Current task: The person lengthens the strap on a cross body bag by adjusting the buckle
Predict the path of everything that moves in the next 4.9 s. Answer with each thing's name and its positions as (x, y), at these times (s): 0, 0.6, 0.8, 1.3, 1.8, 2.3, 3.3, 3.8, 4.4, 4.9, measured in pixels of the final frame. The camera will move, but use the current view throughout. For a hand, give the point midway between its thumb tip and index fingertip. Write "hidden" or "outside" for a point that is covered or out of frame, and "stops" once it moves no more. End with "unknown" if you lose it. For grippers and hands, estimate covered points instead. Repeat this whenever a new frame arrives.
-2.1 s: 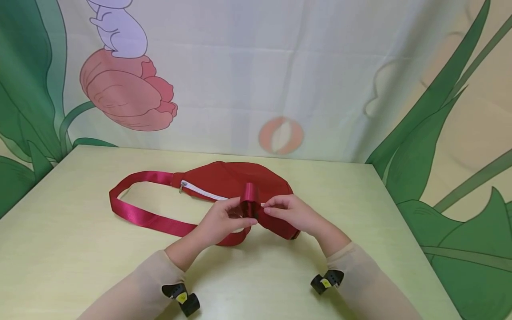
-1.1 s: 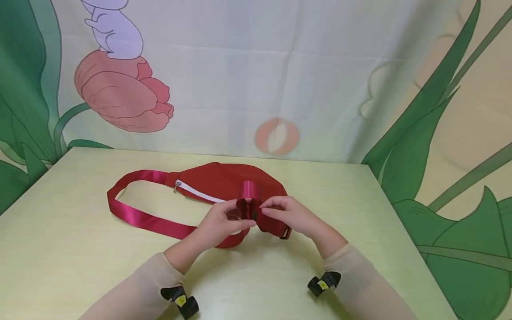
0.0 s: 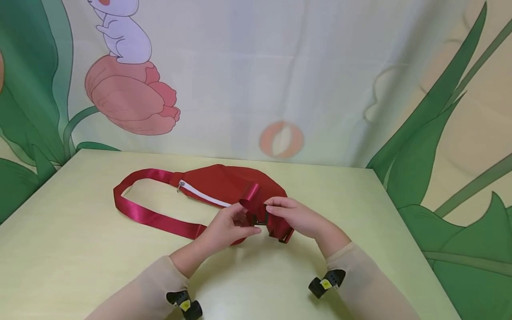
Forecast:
left hand: (259, 217) (256, 213) (255, 215) (261, 215) (250, 215) (257, 220) (257, 221) (255, 220) (242, 221) (235, 217)

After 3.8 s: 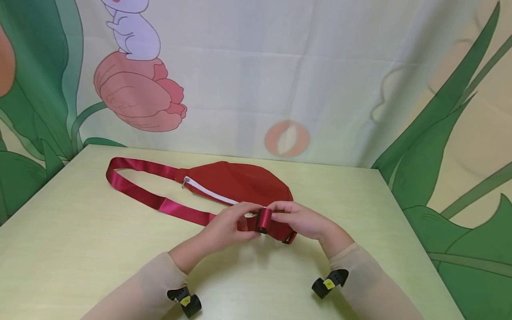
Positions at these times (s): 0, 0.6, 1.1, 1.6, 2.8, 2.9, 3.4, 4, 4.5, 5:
left hand: (260, 217) (247, 218) (240, 214) (264, 218) (266, 219) (266, 218) (268, 219) (269, 220) (261, 214) (265, 213)
right hand: (265, 212) (269, 214) (273, 212) (273, 218) (266, 218) (267, 216) (269, 215) (268, 216) (274, 220) (271, 215)

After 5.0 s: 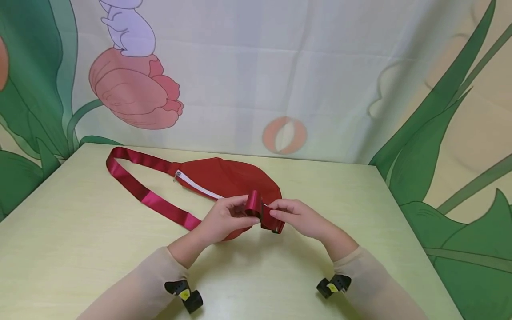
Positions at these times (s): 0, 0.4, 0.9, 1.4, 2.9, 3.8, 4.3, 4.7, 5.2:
right hand: (267, 211) (267, 207) (266, 208) (268, 210) (265, 203) stops

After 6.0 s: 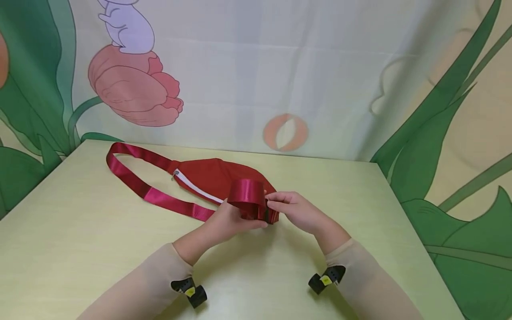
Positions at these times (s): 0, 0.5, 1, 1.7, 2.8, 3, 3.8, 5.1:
right hand: (264, 200) (262, 204) (268, 203) (268, 201) (271, 203) (272, 201) (273, 204) (276, 204)

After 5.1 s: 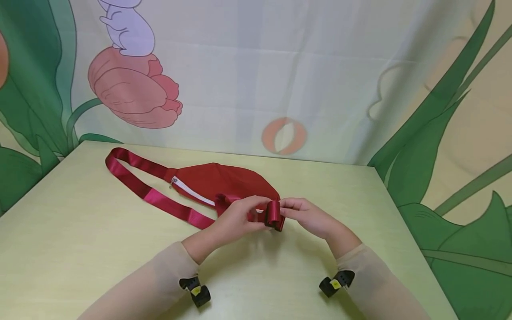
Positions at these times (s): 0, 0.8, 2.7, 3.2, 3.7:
red cross body bag with strap: (222, 184) (222, 184) (258, 183) (257, 178) hidden
left hand: (270, 212) (271, 214) (135, 203) (120, 192) unknown
right hand: (274, 206) (275, 207) (341, 221) (345, 214) unknown

